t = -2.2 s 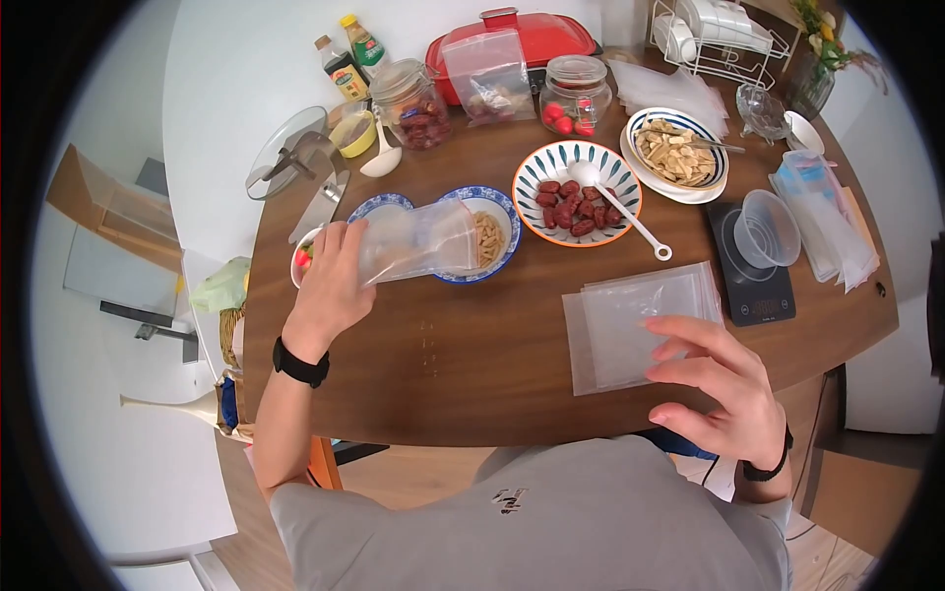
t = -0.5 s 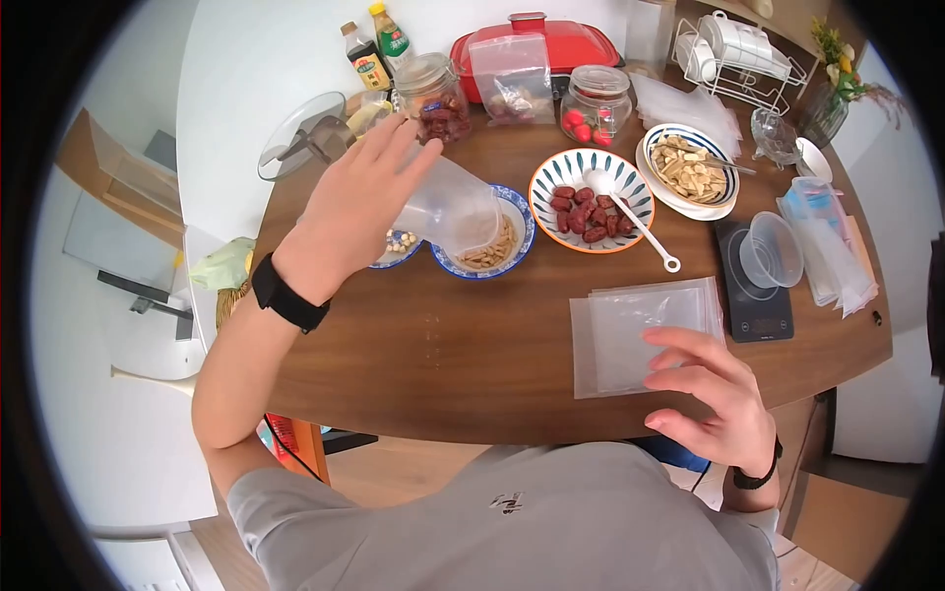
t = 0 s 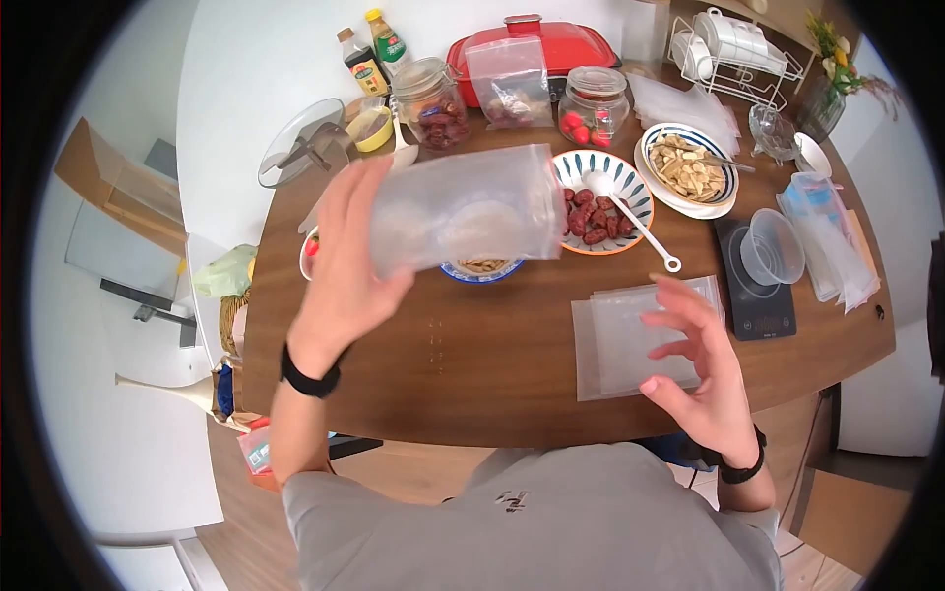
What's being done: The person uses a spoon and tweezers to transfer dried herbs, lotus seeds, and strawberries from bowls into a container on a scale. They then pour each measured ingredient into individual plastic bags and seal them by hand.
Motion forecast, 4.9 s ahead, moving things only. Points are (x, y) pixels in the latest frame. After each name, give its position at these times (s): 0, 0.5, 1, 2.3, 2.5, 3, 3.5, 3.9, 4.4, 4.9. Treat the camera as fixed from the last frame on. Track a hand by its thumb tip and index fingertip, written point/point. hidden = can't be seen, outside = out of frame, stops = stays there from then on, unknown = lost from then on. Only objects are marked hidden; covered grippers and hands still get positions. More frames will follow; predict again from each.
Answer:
clear zip bag for small beige roots: (465, 208) (446, 219) (469, 261) (412, 230) (437, 220) (452, 206) (576, 254) (633, 291) (679, 297) (677, 337)
left hand: (392, 260)/(398, 164) (409, 269)/(365, 196) (421, 287)/(377, 225) (361, 269)/(406, 192) (366, 243)/(432, 180) (372, 212)/(446, 160) (499, 317)/(499, 185) (531, 259)/(550, 234) (594, 338)/(601, 338) (608, 351)/(625, 343)
right hand: (643, 384)/(662, 302) (623, 376)/(626, 298) (586, 374)/(597, 294) (542, 330)/(540, 281) (544, 347)/(543, 306) (563, 356)/(561, 324) (648, 303)/(652, 260) (706, 325)/(706, 317) (753, 329)/(753, 330) (715, 368)/(747, 323)

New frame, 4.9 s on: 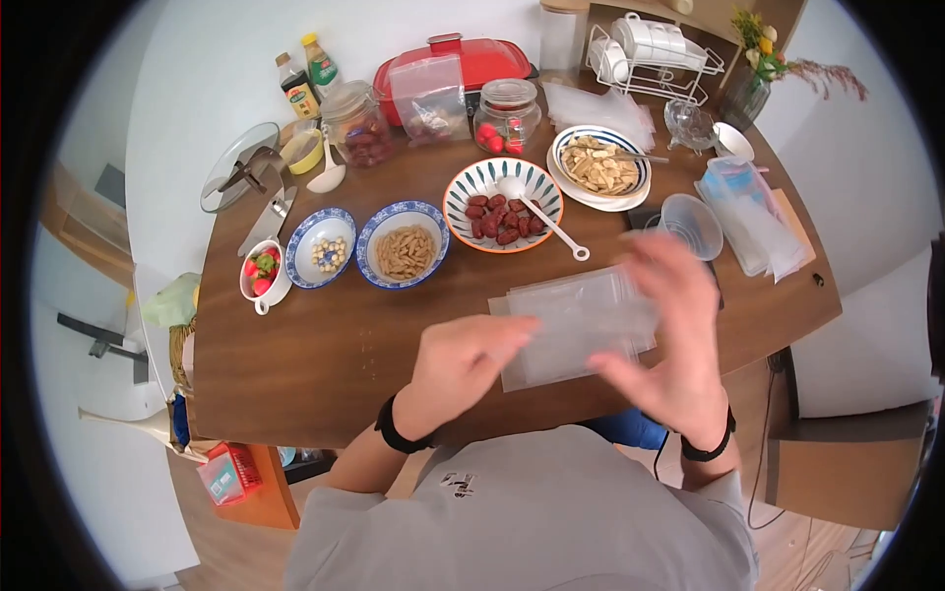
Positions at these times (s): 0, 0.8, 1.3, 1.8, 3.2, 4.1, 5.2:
clear zip bag for small beige roots: (579, 313) (548, 333) (552, 333) (570, 325) hidden hidden hidden
stack of empty clear zip bags: (570, 334) (570, 334) (570, 334) (570, 334) (566, 327) (542, 338) (552, 338)
left hand: (512, 332)/(529, 324) (486, 348)/(500, 357) (505, 357)/(512, 373) (533, 345)/(536, 360) (498, 352)/(505, 345) (496, 353)/(497, 330) (501, 358)/(515, 313)
right hand: (615, 334)/(637, 286) (619, 321)/(620, 308) (620, 335)/(630, 338) (582, 363)/(578, 320) (601, 347)/(626, 269) (594, 359)/(596, 320) (603, 335)/(607, 326)

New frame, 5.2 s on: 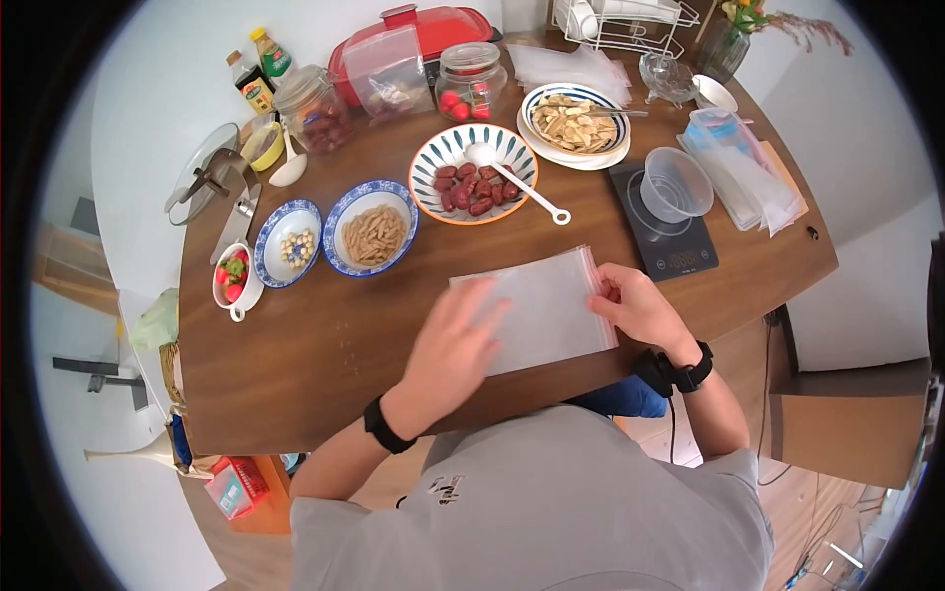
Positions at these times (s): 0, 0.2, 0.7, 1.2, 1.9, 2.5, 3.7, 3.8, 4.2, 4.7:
stack of empty clear zip bags: (537, 310) (537, 303) (536, 291) stops
clear zip bag for red dates: (388, 75) (388, 75) (388, 75) (393, 74) (392, 67) (382, 284) (456, 351) (457, 351) (459, 355) (458, 370)
left hand: (485, 338)/(494, 288) (517, 353)/(538, 309) (501, 238)/(492, 213) (387, 54)/(379, 27) (364, 48)/(358, 43) (357, 245)/(351, 227) (483, 351)/(480, 392) (481, 349)/(477, 386) (463, 351)/(459, 370) (454, 362)/(463, 375)
right hand: (592, 303)/(597, 292) (596, 296)/(603, 270) (602, 294)/(606, 268) (634, 300)/(642, 281) (640, 299)/(648, 281) (553, 351)/(558, 331) (481, 377)/(477, 388) (479, 375)/(472, 387) (478, 373)/(484, 387) (463, 367)/(479, 392)

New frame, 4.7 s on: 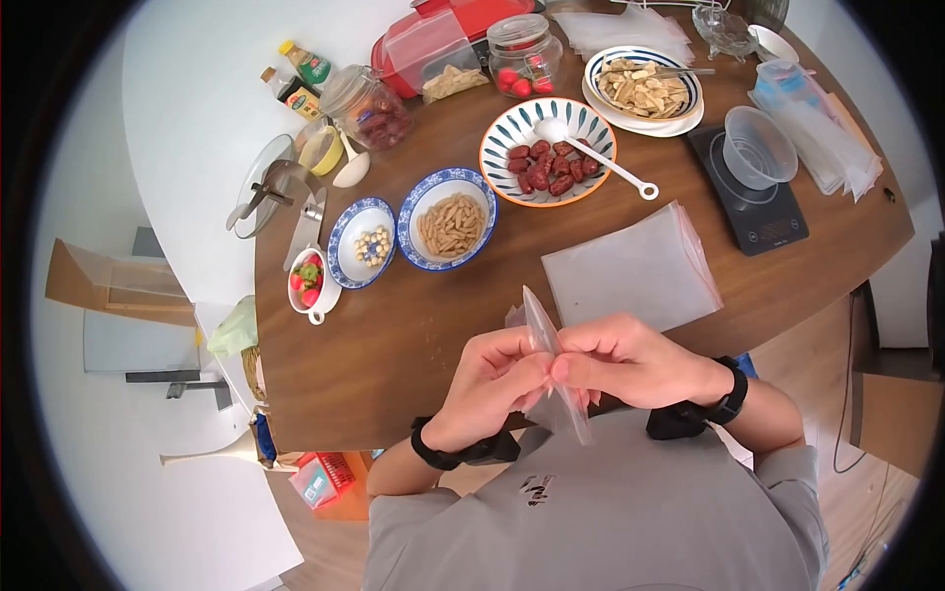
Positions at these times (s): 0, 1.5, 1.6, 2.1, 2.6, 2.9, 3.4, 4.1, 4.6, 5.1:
clear zip bag for red dates: (549, 366) (540, 398) (559, 393) (579, 379) (568, 433) (578, 421) (495, 203) (487, 136) (481, 117) (482, 108)
left hand: (545, 361)/(555, 375) (513, 407)/(499, 392) (518, 383)/(514, 372) (537, 424)/(456, 332) (629, 461)/(619, 295) (625, 440)/(622, 332) (464, 284)/(433, 206) (414, 149)/(443, 95) (405, 115)/(471, 57) (386, 133)/(446, 46)
right hand: (555, 369)/(572, 394) (642, 398)/(672, 364) (640, 395)/(680, 369) (671, 404)/(719, 378) (646, 479)/(703, 437) (660, 465)/(719, 428) (698, 378)/(712, 297) (668, 383)/(662, 342) (667, 378)/(661, 341) (651, 221)/(645, 167)

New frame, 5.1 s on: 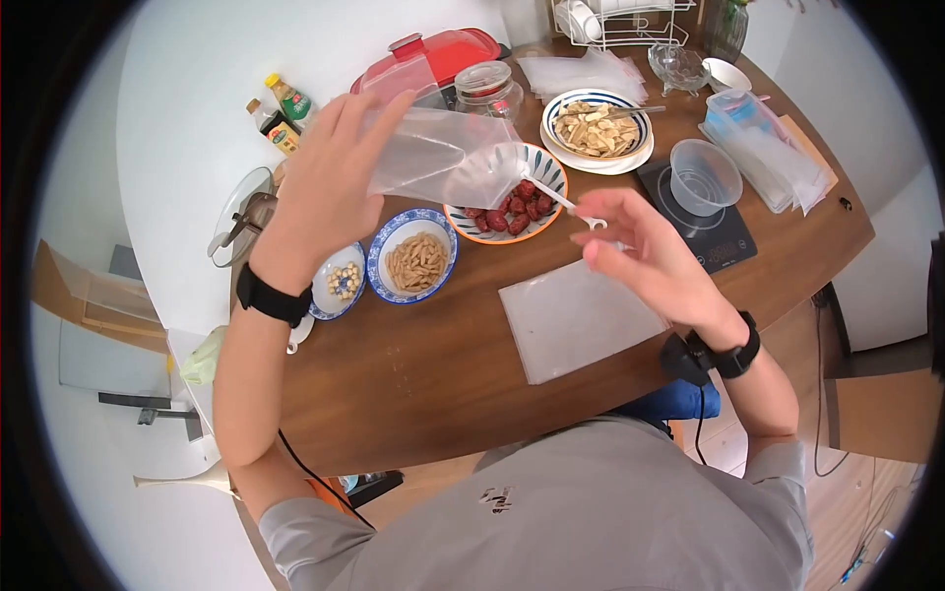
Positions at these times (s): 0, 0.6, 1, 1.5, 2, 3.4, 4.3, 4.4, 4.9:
clear zip bag for red dates: (443, 157) (517, 203) (532, 207) (531, 226) (523, 258) (536, 275) (578, 311) (580, 312) hidden
left hand: (362, 176)/(415, 101) (442, 269)/(353, 176) (443, 296)/(428, 225) (448, 301)/(448, 244) (441, 271)/(454, 221) (428, 271)/(413, 252) (515, 350)/(484, 299) (514, 336)/(487, 298) (533, 333)/(540, 313)
right hand: (589, 250)/(586, 203) (615, 204)/(615, 219) (635, 208)/(618, 204) (633, 220)/(624, 221) (621, 245)/(619, 253) (642, 262)/(648, 255) (642, 282)/(651, 252) (644, 279)/(656, 251) (637, 290)/(646, 251)

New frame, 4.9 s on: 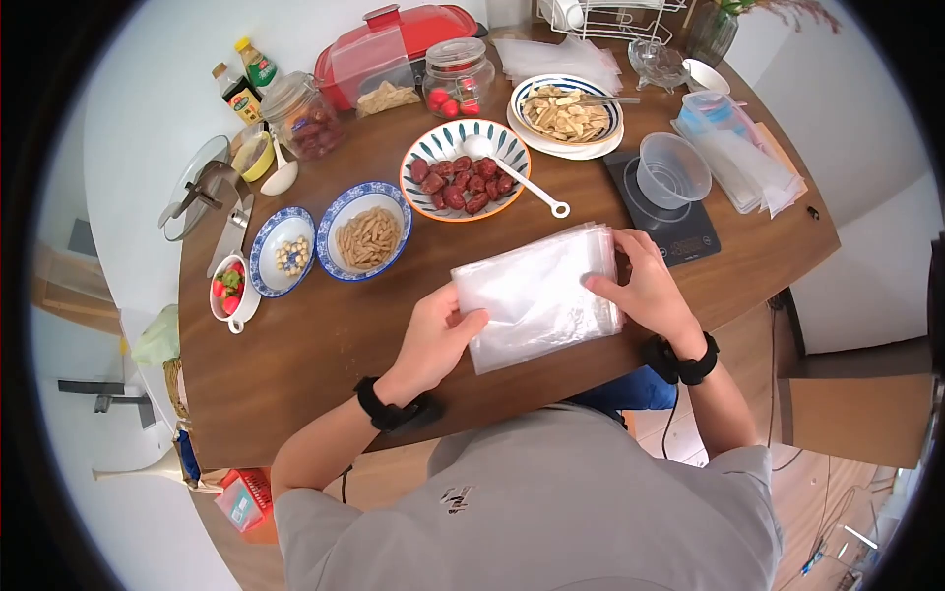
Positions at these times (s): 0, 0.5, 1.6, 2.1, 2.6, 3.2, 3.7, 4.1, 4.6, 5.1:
stack of empty clear zip bags: (536, 297) (533, 318) (541, 304) stops
clear zip bag of dried herb slices: (374, 75) (374, 75) (374, 75) (382, 70) (372, 58) (385, 327) (408, 305) (403, 307) (404, 307) hidden
metal tweezers: (602, 99) (602, 99) (602, 99) (602, 99) (602, 99) (602, 99) (581, 96) (612, 90) (602, 89) (591, 79)
left hand: (488, 316)/(496, 295) (469, 331)/(477, 310) (474, 210)/(471, 197) (368, 47)/(363, 23) (345, 35)/(339, 35) (335, 276)/(324, 258) (375, 315)/(364, 289) stops
right hand: (597, 277)/(609, 238) (595, 311)/(597, 292) (604, 283)/(628, 208) (649, 279)/(657, 243) (659, 267)/(665, 260) (617, 96)/(612, 80) (606, 103)/(603, 92) (641, 96)/(640, 86) (637, 94)/(633, 84) (624, 90)/(633, 84)

